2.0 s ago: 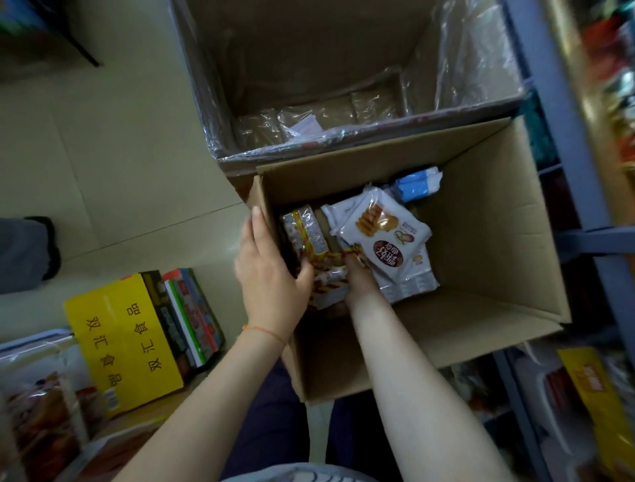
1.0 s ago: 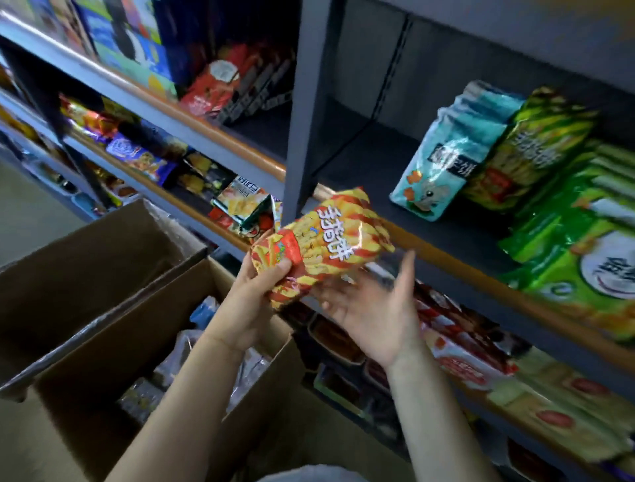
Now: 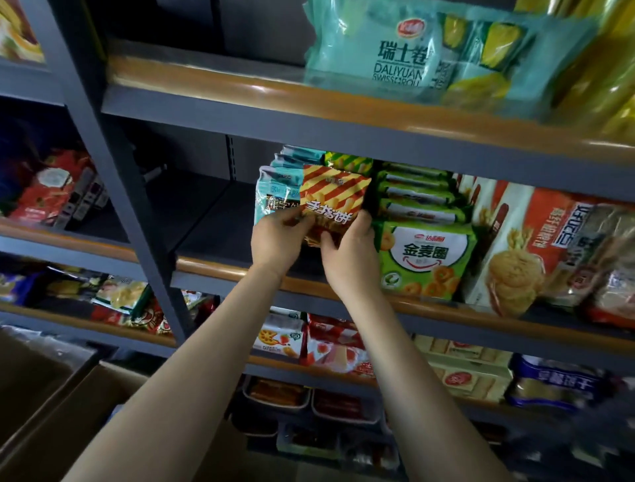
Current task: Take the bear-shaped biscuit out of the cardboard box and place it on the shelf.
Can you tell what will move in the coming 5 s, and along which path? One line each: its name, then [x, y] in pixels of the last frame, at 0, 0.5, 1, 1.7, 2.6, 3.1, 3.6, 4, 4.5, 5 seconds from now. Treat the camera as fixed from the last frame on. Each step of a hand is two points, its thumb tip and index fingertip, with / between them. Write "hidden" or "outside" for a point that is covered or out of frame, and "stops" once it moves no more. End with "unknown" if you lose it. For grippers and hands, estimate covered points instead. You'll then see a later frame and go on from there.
red and yellow striped finger biscuit bag: [330, 204] [341, 198] stops
blue bear biscuit pack: [116, 409] [116, 409] [116, 409] [116, 409] [88, 416] [146, 364] [326, 244] [302, 218] [273, 229] [267, 227]
left hand: [311, 213]/[301, 206] [294, 219]/[299, 201] [278, 231]/[284, 217] [52, 460]/[10, 445] [48, 451]/[6, 444] [152, 355]/[156, 340] [322, 267]/[317, 249] [288, 244]/[277, 218] [262, 247]/[250, 227] [180, 313]/[184, 313]
right hand: [326, 230]/[358, 207] [322, 228]/[363, 203] [297, 243]/[312, 218] [119, 436]/[118, 426] [84, 432]/[107, 390] [154, 315]/[141, 326] [335, 259]/[345, 261] [317, 251]/[318, 228] [288, 256]/[292, 231] [226, 297]/[224, 302]

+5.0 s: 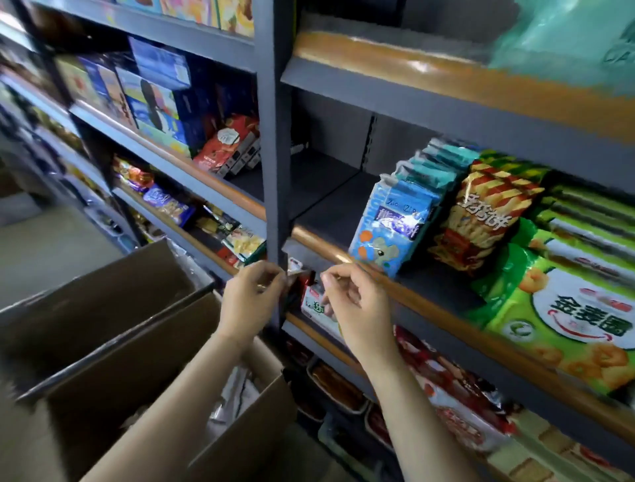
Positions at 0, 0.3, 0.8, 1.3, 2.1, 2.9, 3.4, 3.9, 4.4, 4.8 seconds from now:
orange and yellow striped finger biscuit bag: [144, 436] [144, 436] [144, 436] [139, 432] [156, 362] [485, 265] [475, 244] [462, 234] [485, 233] [468, 228]
left hand: [282, 276]/[285, 278] [156, 372]/[155, 377] [83, 431]/[62, 418] [78, 433]/[59, 420] [156, 381]/[150, 350] [462, 310]/[452, 271] [447, 248]/[432, 214] [393, 259]/[382, 191] [395, 256]/[372, 176] [395, 257]/[361, 181]
right hand: [326, 277]/[323, 282] [223, 355]/[217, 364] [133, 428]/[132, 429] [138, 453]/[168, 423] [183, 333]/[164, 351] [490, 296]/[500, 266] [467, 272]/[515, 249] [419, 284]/[427, 243] [413, 259]/[439, 229] [429, 272]/[438, 245]

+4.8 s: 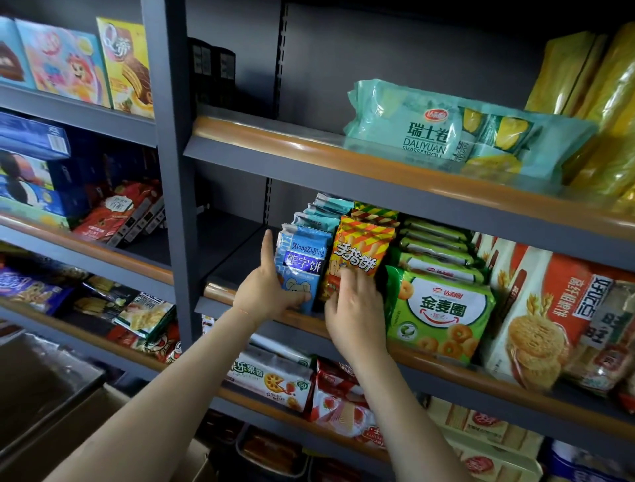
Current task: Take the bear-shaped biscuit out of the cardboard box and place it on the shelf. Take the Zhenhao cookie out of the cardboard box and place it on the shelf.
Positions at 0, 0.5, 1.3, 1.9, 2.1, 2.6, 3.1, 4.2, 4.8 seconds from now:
blue bear biscuit pack: [301, 266] [318, 267] [316, 263] [298, 262] [301, 262] hidden hidden hidden [305, 276]
orange and yellow striped finger biscuit bag: [357, 258] [367, 258] stops
white Zhenhao cookie pack with brown logo: outside outside outside outside outside outside outside outside [218, 340]
left hand: [307, 293]/[266, 232] [322, 298]/[307, 251] [330, 247]/[318, 231] [251, 257]/[252, 251] [183, 308]/[188, 306] outside outside outside [197, 343]/[218, 339]
right hand: [336, 300]/[338, 276] [336, 312]/[351, 286] [311, 294]/[327, 257] [295, 285]/[305, 269] [276, 299]/[283, 279] [113, 465]/[110, 480] outside outside/[105, 455] [273, 379]/[270, 358]

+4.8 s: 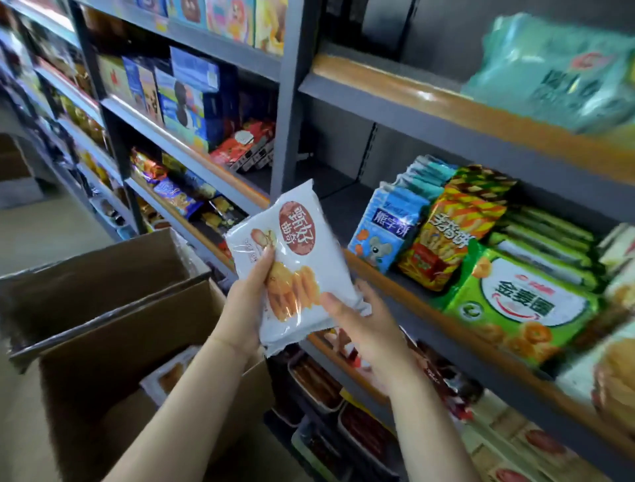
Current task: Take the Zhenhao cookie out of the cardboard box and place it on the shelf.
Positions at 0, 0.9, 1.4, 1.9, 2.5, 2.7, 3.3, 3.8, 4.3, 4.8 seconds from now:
white Zhenhao cookie pack with brown logo: [293, 266] [343, 174] [350, 189] [361, 186] [370, 183] [376, 179] [392, 174] [382, 170] [383, 152] [383, 152]
left hand: [275, 251]/[292, 258] [350, 207]/[339, 179] [353, 196]/[318, 145] [362, 185]/[327, 162] [359, 160]/[345, 178] [358, 151]/[352, 176] [376, 149]/[373, 171] [374, 166]/[379, 171] [275, 238]/[280, 240] [167, 373]/[170, 378]
right hand: [325, 296]/[328, 281] [349, 164]/[388, 149] [362, 181]/[366, 172] [365, 174]/[376, 160] [343, 167]/[384, 171] [347, 164]/[387, 167] [366, 173]/[402, 145] [365, 153]/[381, 143] [283, 250]/[284, 259] [208, 353]/[208, 360]

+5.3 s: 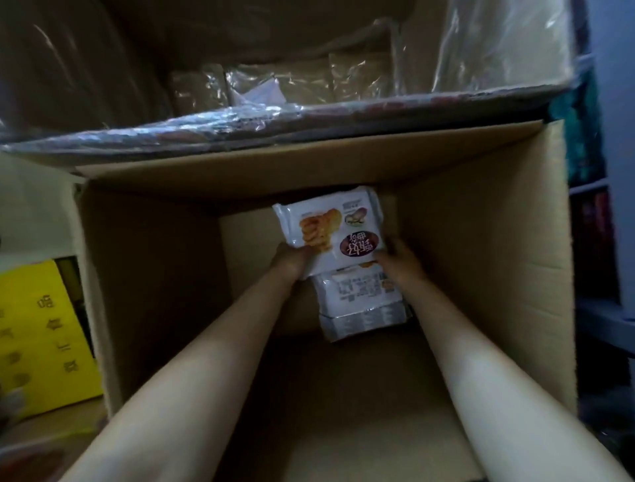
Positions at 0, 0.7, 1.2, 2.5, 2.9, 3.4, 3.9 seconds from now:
white Zhenhao cookie pack with brown logo: [330, 231] [407, 327] hidden hidden hidden hidden hidden
left hand: [324, 247]/[317, 254] [393, 322]/[315, 256] unknown
right hand: [374, 252]/[375, 240] [489, 380]/[504, 362] unknown

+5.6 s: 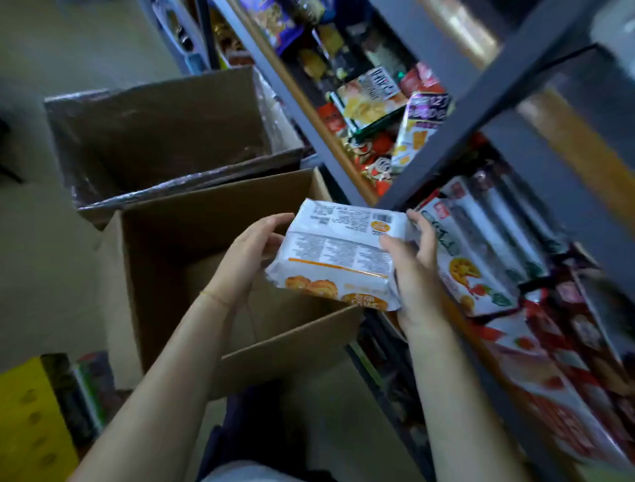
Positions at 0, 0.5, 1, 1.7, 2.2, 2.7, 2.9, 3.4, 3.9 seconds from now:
white Zhenhao cookie pack with orange logo: [339, 254] hidden hidden hidden hidden outside outside outside outside
right hand: [382, 234]/[403, 212] outside unknown

